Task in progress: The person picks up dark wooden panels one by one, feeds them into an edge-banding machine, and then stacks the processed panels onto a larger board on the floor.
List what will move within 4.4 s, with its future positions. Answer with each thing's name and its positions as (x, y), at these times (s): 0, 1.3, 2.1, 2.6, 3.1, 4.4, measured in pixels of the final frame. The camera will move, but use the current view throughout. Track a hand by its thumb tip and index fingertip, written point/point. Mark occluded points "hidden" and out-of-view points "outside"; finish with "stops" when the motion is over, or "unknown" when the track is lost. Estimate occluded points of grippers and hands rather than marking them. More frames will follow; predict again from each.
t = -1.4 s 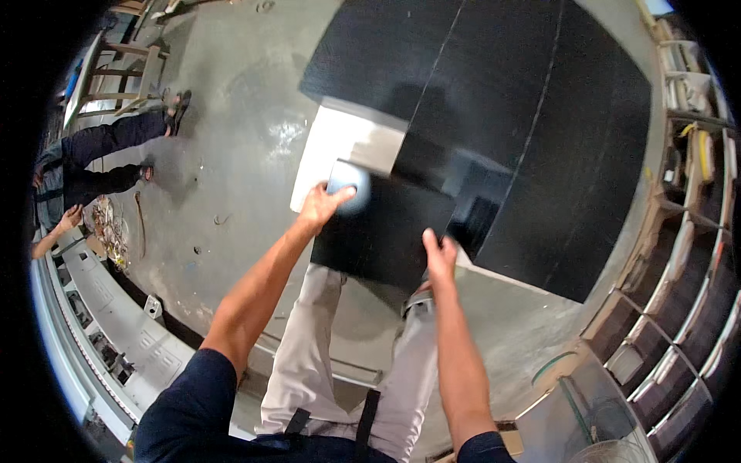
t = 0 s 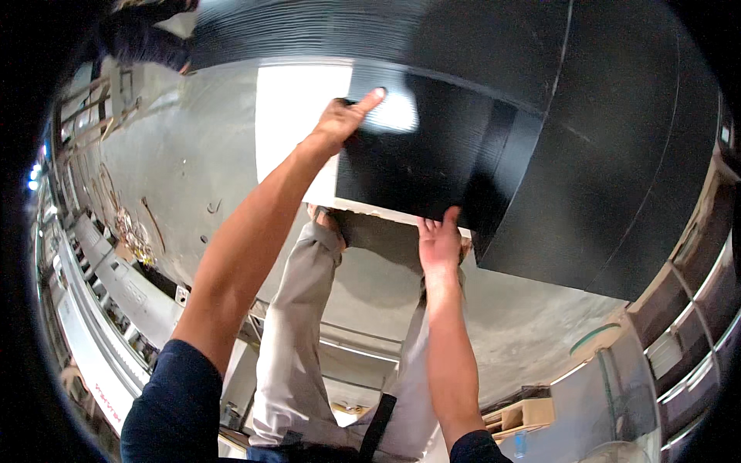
stack of black wooden panels: (415, 145) (430, 92) stops
left hand: (389, 95)/(348, 109) (333, 384)/(341, 384) (266, 427)/(265, 430) (251, 426)/(252, 428) (255, 421)/(256, 424) (259, 424)/(262, 427)
right hand: (456, 213)/(443, 204) (331, 349)/(340, 353) (309, 361)/(316, 361) (260, 326)/(268, 325) (202, 290)/(208, 296) (226, 319)/(233, 319)

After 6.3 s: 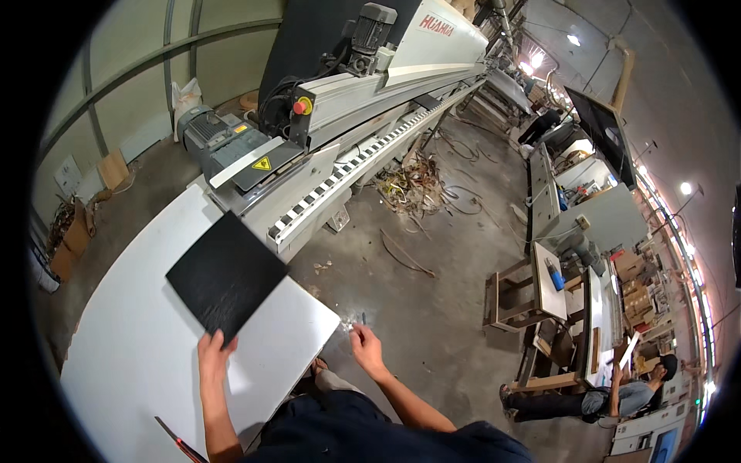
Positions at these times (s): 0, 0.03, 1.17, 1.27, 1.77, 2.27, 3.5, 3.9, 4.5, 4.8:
black wood-grain panel: (227, 275) (223, 286) (236, 296) (235, 296) (231, 297) (232, 297) (222, 309) stops
left hand: (220, 330)/(226, 324) (216, 342)/(221, 335) (231, 329)/(215, 308) stops
right hand: (353, 335)/(354, 329) (347, 329)/(348, 322) (285, 334)/(285, 310) (286, 334)/(285, 311) unknown

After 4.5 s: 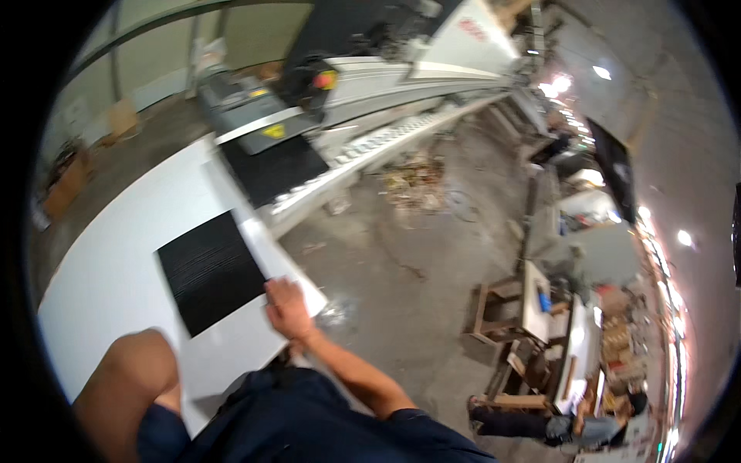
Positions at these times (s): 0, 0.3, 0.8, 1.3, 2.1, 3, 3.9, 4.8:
black wood-grain panel: (273, 166) (273, 166) (285, 167) (210, 252) (220, 269) (221, 268) (223, 270) (235, 290)
black wood-grain panel: hidden (441, 111) (441, 111) (441, 111) (441, 111) (441, 111) (441, 111) (303, 157)
left hand: outside (226, 186)/(219, 171) (268, 197)/(266, 205) (189, 296)/(192, 300) (208, 331)/(189, 303) (196, 333)/(187, 306) (199, 336)/(184, 309) (283, 186)/(279, 193)
right hand: (276, 308)/(278, 285) (275, 308)/(278, 284) (278, 308)/(280, 285) (279, 306)/(294, 278) (283, 293)/(286, 279) (281, 293)/(285, 285) (299, 295)/(298, 279) (295, 284)/(308, 271)

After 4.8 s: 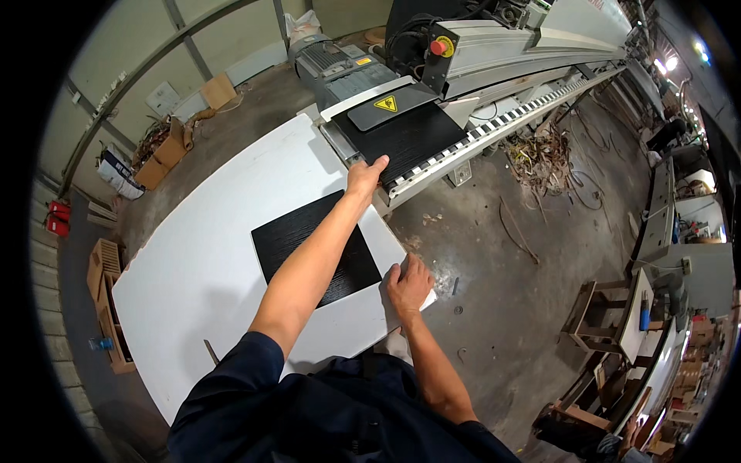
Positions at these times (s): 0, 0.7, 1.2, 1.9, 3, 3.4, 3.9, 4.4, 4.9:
black wood-grain panel: (405, 139) (291, 269) (291, 284) (293, 277) (303, 259) (313, 257) (313, 258) (311, 256) (322, 266)
left hand: (386, 161)/(382, 168) (277, 270)/(282, 262) (296, 307)/(274, 282) (298, 313)/(278, 288) (282, 276)/(275, 264) (277, 275)/(273, 264) (271, 276)/(265, 266) (260, 275)/(250, 263) (339, 227)/(328, 205)
right hand: (397, 267)/(413, 253) (401, 264)/(414, 248) (383, 281)/(387, 259) (385, 277)/(389, 265) (372, 241)/(377, 237) (367, 242)/(372, 238) (361, 250)/(366, 247) (373, 248)/(381, 238) (389, 249)/(399, 245)

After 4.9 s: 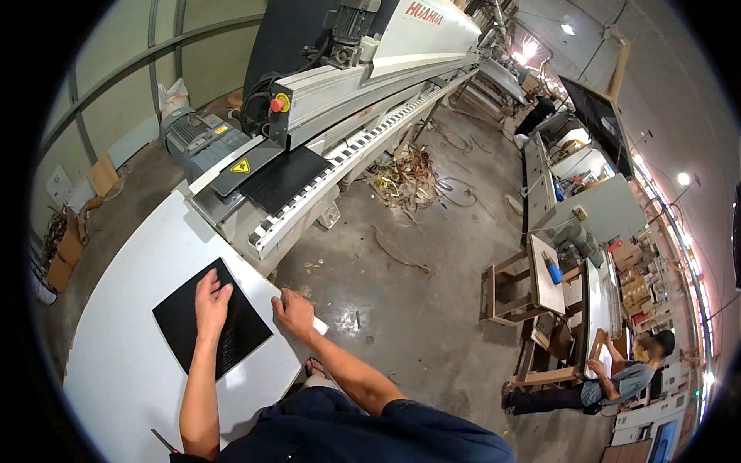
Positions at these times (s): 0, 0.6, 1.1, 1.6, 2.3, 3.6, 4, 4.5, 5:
black wood-grain panel: (284, 178) (257, 198) (196, 281) (204, 326) (206, 326) (291, 357) (293, 361) (218, 335) (226, 332)
left hand: (225, 289)/(211, 272) (243, 236)/(240, 241) (184, 332)/(184, 322) (206, 376)/(183, 358) (212, 385)/(191, 366) (246, 365)/(239, 343) (244, 350)/(244, 338) (188, 363)/(176, 339) (193, 362)/(182, 342)
right hand: (275, 300)/(284, 293) (278, 301)/(286, 297) (285, 297)/(289, 284) (279, 332)/(272, 312) (279, 333)/(276, 320) (332, 350)/(336, 350) (332, 358)/(330, 354) (281, 333)/(280, 298) (284, 329)/(285, 296)

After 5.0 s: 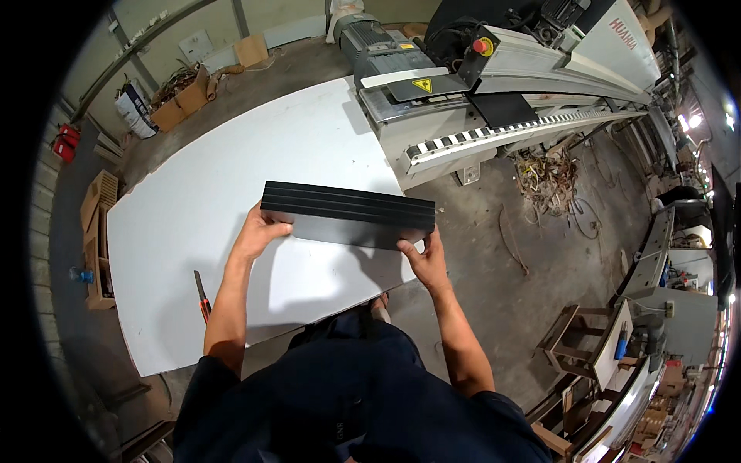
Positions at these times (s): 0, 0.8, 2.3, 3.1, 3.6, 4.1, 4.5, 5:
black wood-grain panel: (348, 216) (343, 214) outside (362, 453) (356, 457) (354, 455) outside outside
left hand: (290, 229)/(289, 206) (275, 221)/(277, 209) outside (388, 454)/(390, 444) (379, 459)/(381, 452) (377, 459)/(376, 453) (360, 460)/(369, 452) (361, 399)/(356, 395)
right hand: (400, 244)/(417, 216) (401, 251)/(421, 223) outside outside (332, 454)/(332, 444) (328, 454)/(331, 445) (306, 443)/(300, 435) outside

